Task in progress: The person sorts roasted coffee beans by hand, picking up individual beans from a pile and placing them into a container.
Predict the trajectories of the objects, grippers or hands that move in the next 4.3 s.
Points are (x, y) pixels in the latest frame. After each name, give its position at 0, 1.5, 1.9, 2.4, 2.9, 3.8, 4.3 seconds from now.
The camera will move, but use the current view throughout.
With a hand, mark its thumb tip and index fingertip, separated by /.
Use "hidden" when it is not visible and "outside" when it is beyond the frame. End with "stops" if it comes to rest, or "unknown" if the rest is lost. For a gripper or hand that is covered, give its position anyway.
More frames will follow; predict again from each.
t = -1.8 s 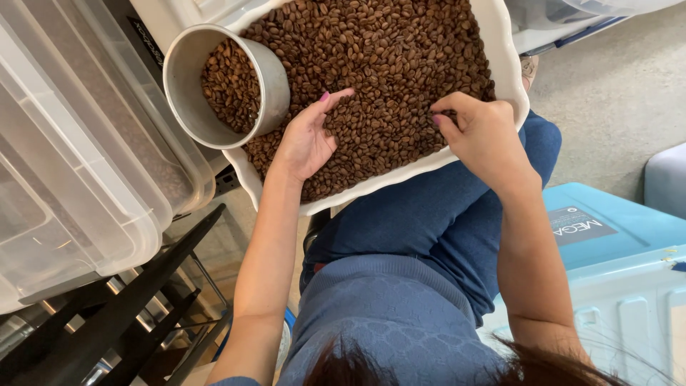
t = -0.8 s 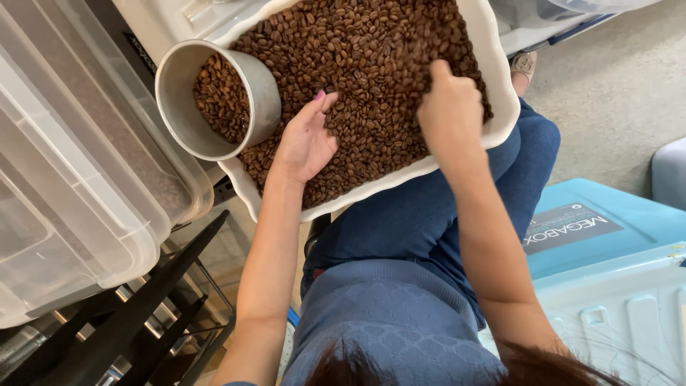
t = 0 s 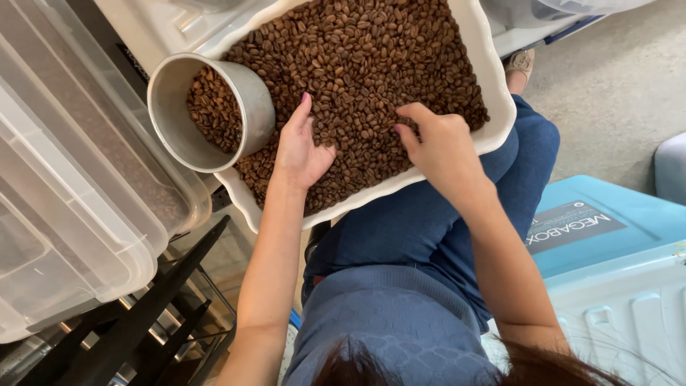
left hand: (307, 90)/(341, 87) (312, 96)/(341, 94) (314, 92)/(345, 88) (315, 97)/(342, 88) (318, 94)/(347, 90) stops
right hand: (403, 125)/(401, 114) (357, 117)/(342, 100) (420, 124)/(421, 111) (429, 66)/(428, 60) (388, 104)/(374, 101) (369, 102)/(357, 101) (361, 98)/(366, 103)

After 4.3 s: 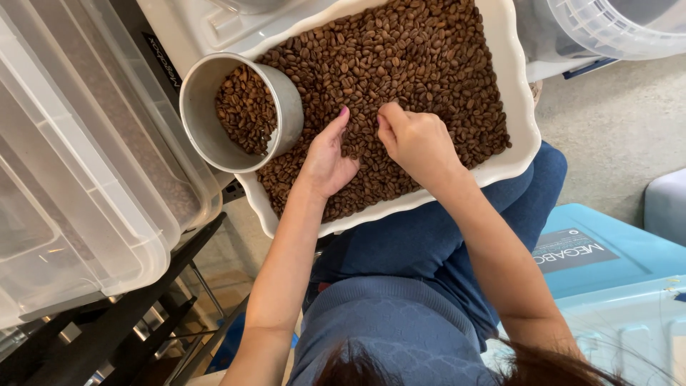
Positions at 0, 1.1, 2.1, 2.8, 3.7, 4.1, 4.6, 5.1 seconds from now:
left hand: (345, 108)/(372, 109) (346, 112)/(371, 106) (338, 121)/(362, 118) (328, 125)/(348, 116) (325, 121)/(352, 110) (328, 121)/(351, 115) (347, 113)/(375, 116) (349, 117)/(379, 119)
right hand: (382, 114)/(386, 119) (378, 103)/(381, 101) (399, 100)/(382, 96) (376, 111)/(366, 105) (391, 119)/(377, 118) (443, 104)/(434, 110) (454, 138)/(438, 136) (444, 137)/(434, 136)

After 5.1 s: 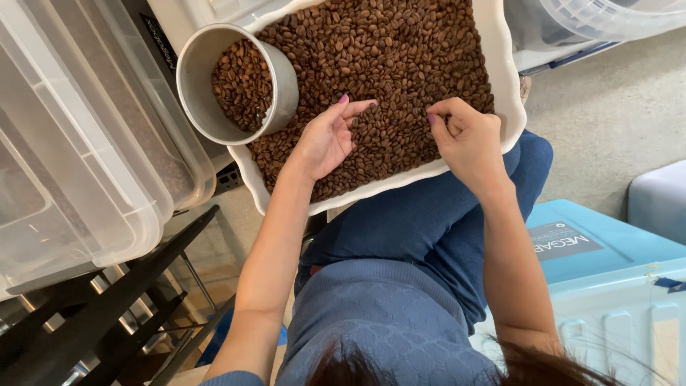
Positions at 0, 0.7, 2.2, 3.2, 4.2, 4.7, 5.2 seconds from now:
left hand: (344, 96)/(375, 100) (341, 102)/(365, 103) (338, 101)/(363, 93) (345, 27)/(362, 23) (351, 58)/(387, 57) (344, 70)/(379, 65) (336, 75)/(376, 68)
right hand: (439, 118)/(430, 116) (414, 153)/(400, 145) (371, 115)/(362, 120) (457, 118)/(440, 119) (423, 111)/(415, 106) (427, 109)/(421, 104) (426, 109)/(421, 106)

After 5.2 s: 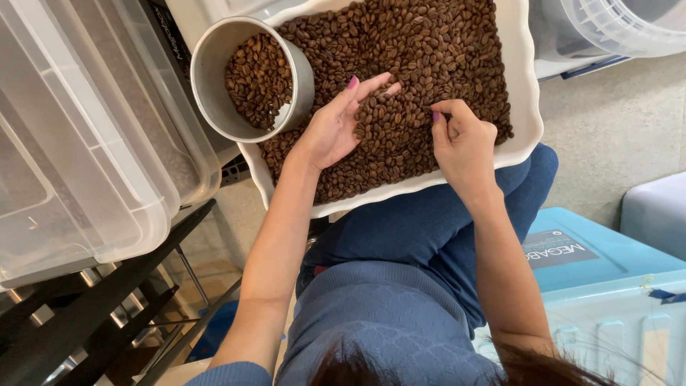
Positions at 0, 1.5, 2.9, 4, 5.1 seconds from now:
left hand: (354, 80)/(392, 74) (341, 82)/(379, 83) (346, 82)/(386, 83) (337, 109)/(343, 78) (341, 105)/(344, 79)
right hand: (440, 117)/(435, 113) (410, 128)/(402, 122) (433, 129)/(416, 127) (371, 118)/(354, 97) (386, 73)/(384, 76)

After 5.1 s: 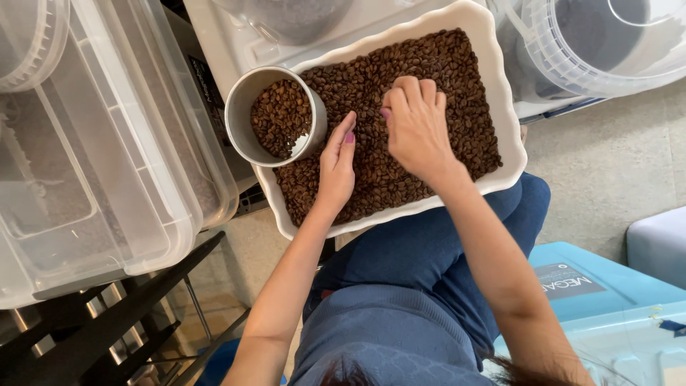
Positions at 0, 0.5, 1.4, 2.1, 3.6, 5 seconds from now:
round metal cup holding coffee beans: (275, 116) (273, 114) (457, 64) (465, 63) stops
left hand: (350, 133)/(353, 112) (353, 157)/(360, 135) (310, 122)/(313, 102) (342, 74)/(352, 85) (343, 105)/(368, 106) (321, 111)/(344, 107)
right hand: (390, 106)/(388, 109) (295, 152)/(297, 150) (458, 114)/(456, 108) (386, 113)/(373, 74) (393, 149)/(373, 130) (349, 182)/(343, 175)

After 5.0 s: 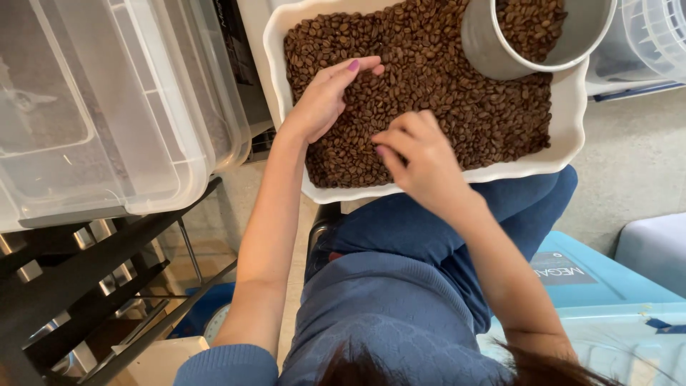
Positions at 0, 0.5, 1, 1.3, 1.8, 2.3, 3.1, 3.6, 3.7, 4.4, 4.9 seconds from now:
left hand: (357, 63)/(381, 63) (356, 66)/(378, 60) (356, 69)/(377, 63) (346, 75)/(360, 60) (343, 87)/(351, 73) (358, 79)/(363, 71) (366, 83)/(396, 81) (369, 81)/(389, 82) (370, 79)/(390, 81) (368, 79)/(390, 80) (362, 80)/(384, 79)
right hand: (381, 149)/(375, 140) (361, 150)/(360, 143) (435, 106)/(426, 104) (546, 50)/(557, 29) (409, 167)/(426, 93) (408, 126)/(415, 73) (425, 118)/(423, 80) (434, 114)/(438, 89) (437, 120)/(445, 83) (439, 115)/(449, 86) (437, 117)/(442, 94)

